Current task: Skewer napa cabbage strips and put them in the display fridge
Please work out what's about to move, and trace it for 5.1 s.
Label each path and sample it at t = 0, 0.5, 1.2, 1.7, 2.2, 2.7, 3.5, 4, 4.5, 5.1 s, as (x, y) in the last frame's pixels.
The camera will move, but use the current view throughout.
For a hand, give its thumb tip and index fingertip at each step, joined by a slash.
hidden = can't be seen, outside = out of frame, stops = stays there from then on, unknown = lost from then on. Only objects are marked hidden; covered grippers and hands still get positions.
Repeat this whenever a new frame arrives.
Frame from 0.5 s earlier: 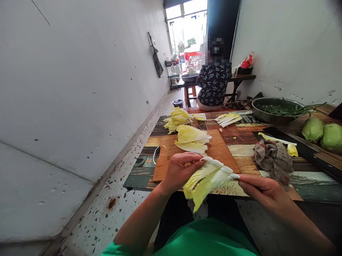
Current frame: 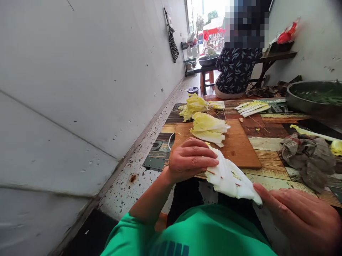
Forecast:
skewer of napa cabbage strips: (235, 181) (230, 184) (228, 174) (228, 174) (229, 175) (230, 176) (229, 176) (232, 183) (237, 180) (279, 120)
napa cabbage strip: (215, 162) (202, 155) (201, 158) (203, 159) (203, 159) (203, 159) (206, 159) (213, 170) (214, 166) hidden
left hand: (210, 170)/(217, 166) (205, 151)/(209, 157) (210, 148)/(211, 152) (212, 149)/(213, 154) (212, 147)/(213, 153) (213, 148)/(214, 155) (217, 150)/(217, 153) (228, 159)/(227, 163) (216, 166)/(222, 165) (208, 161)/(211, 150)
right hand: (264, 209)/(258, 189) (273, 195)/(253, 180) (266, 184)/(251, 173) (268, 187)/(253, 174) (270, 188)/(256, 178) (271, 189)/(256, 179) (271, 192)/(258, 180) (269, 187)/(254, 179) (274, 209)/(263, 190) (332, 147)/(312, 146)

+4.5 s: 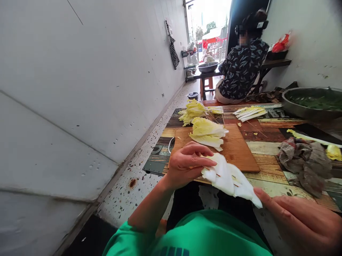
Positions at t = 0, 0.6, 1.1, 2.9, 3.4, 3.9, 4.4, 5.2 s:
skewer of napa cabbage strips: (233, 181) (271, 125) (277, 85) (252, 112) stops
thin bamboo skewer: hidden hidden hidden hidden hidden hidden (239, 169) (225, 165)
napa cabbage strip: hidden hidden hidden hidden hidden hidden (213, 143) (200, 166)
left hand: (213, 167)/(218, 166) (206, 163)/(209, 153) (197, 156)/(200, 153) (201, 160)/(199, 158) (204, 154)/(207, 152) (213, 145)/(217, 138) (211, 145)/(213, 147) (208, 152)/(207, 152)
right hand: (269, 209)/(257, 190) (320, 149)/(303, 149) (290, 90)/(289, 90) outside unknown

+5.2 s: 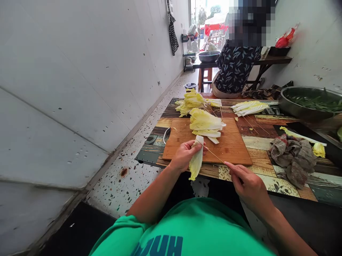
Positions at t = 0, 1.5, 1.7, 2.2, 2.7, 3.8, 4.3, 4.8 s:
thin bamboo skewer: (220, 159) (249, 175) (249, 174) (256, 181) (259, 191) (226, 194) (228, 196) (231, 198)
napa cabbage strip: (196, 158) (206, 168) (205, 168) (209, 176) (225, 190) (191, 189) (196, 187) (203, 187)
left hand: (206, 144)/(204, 144) (218, 153)/(218, 159) (219, 155)/(218, 161) (224, 160)/(222, 166) (225, 185)/(229, 182) (196, 177)/(203, 183) (201, 181)/(206, 194) (208, 185)/(211, 192)
right hand: (232, 171)/(223, 161) (237, 169)/(232, 163) (237, 169)/(232, 165) (231, 165)/(226, 164) (239, 182)/(229, 180) (230, 202)/(215, 185) (233, 203)/(214, 184) (225, 194)/(211, 187)

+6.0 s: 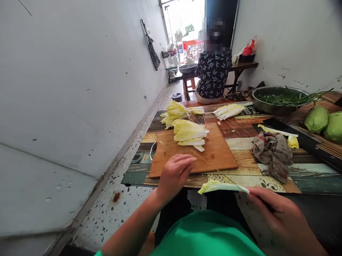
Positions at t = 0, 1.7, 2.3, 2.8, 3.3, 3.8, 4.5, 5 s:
thin bamboo skewer: (223, 174) (218, 167) (218, 167) (219, 167) (219, 169) (222, 171) (203, 184) (204, 186)
napa cabbage strip: (223, 187) (219, 181) (219, 182) (220, 183) (222, 188) (226, 187) (205, 194) (212, 204)
napa cabbage strip: (191, 142) (174, 159) (175, 159) (175, 160) (178, 164) (179, 162) (182, 187) (182, 189)
left hand: (195, 163)/(199, 158) (178, 144)/(182, 146) (180, 144)/(183, 147) (179, 145)/(183, 147) (185, 151)/(187, 154) (184, 160)/(187, 161) (183, 177)/(187, 186) (185, 176)/(191, 178)
right hand: (247, 193)/(240, 193) (242, 190)/(235, 180) (242, 191)/(235, 179) (243, 192)/(236, 182) (245, 191)/(238, 182) (247, 194)/(238, 181) (205, 190)/(192, 184) (206, 189)/(192, 184)

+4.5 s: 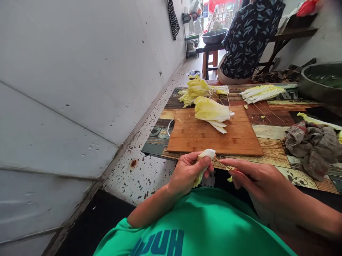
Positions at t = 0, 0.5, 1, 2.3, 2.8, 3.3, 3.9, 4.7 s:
thin bamboo skewer: (230, 166) (233, 167) (234, 168) (242, 165) (228, 164) (251, 149) (287, 150) (249, 145)
napa cabbage strip: (231, 176) (242, 186) (251, 192) (252, 177) (234, 185) (251, 171) (277, 170) (244, 165)
napa cabbage strip: (204, 165) (204, 166) (205, 167) (209, 164) (231, 171) (246, 163) (273, 162) (240, 158)
short napa cabbage strip: hidden hidden hidden hidden hidden hidden (231, 122) (186, 130)
left hand: (211, 155)/(211, 165) (212, 154)/(215, 158) (217, 157)/(214, 169) (216, 155)/(217, 162) (236, 167)/(241, 168) (222, 146)/(227, 140) (232, 117)/(232, 115) (184, 114)/(185, 118)
right hand: (232, 172)/(216, 164) (235, 171)/(218, 164) (237, 173)/(221, 169) (289, 185)/(266, 174) (266, 182)/(250, 184) (285, 179)/(271, 174) (317, 187)/(303, 187) (268, 176)/(261, 171)

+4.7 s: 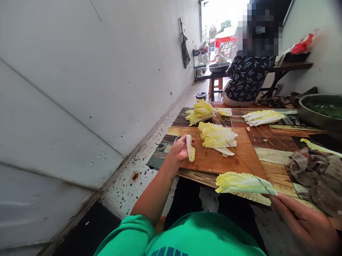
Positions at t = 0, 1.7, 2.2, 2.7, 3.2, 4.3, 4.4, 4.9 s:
thin bamboo skewer: (249, 168) (241, 174) (244, 175) (241, 174) (235, 168) (247, 162) (264, 164) (279, 168)
napa cabbage strip: (245, 188) (244, 195) (250, 204) (246, 204) (236, 194) (249, 188) (262, 186) (276, 189)
napa cabbage strip: (241, 180) (239, 187) (244, 193) (241, 192) (231, 183) (245, 180) (258, 178) (272, 179)
short napa cabbage strip: (190, 148) (197, 161) (200, 164) (203, 166) (209, 167) (241, 170) (254, 169) (267, 171)
left hand: (189, 133)/(189, 137) (204, 151)/(205, 153) (207, 155)/(208, 156) (213, 158)/(213, 160) (220, 160)/(219, 161) (227, 154)/(228, 153) (224, 153)/(229, 153) (232, 149)/(236, 145)
right hand: (269, 202)/(262, 197) (274, 207)/(265, 193) (283, 207)/(272, 198) (275, 203)/(267, 197) (260, 187)/(252, 188) (277, 188)/(266, 190) (294, 193)/(283, 193) (311, 203)/(299, 200)

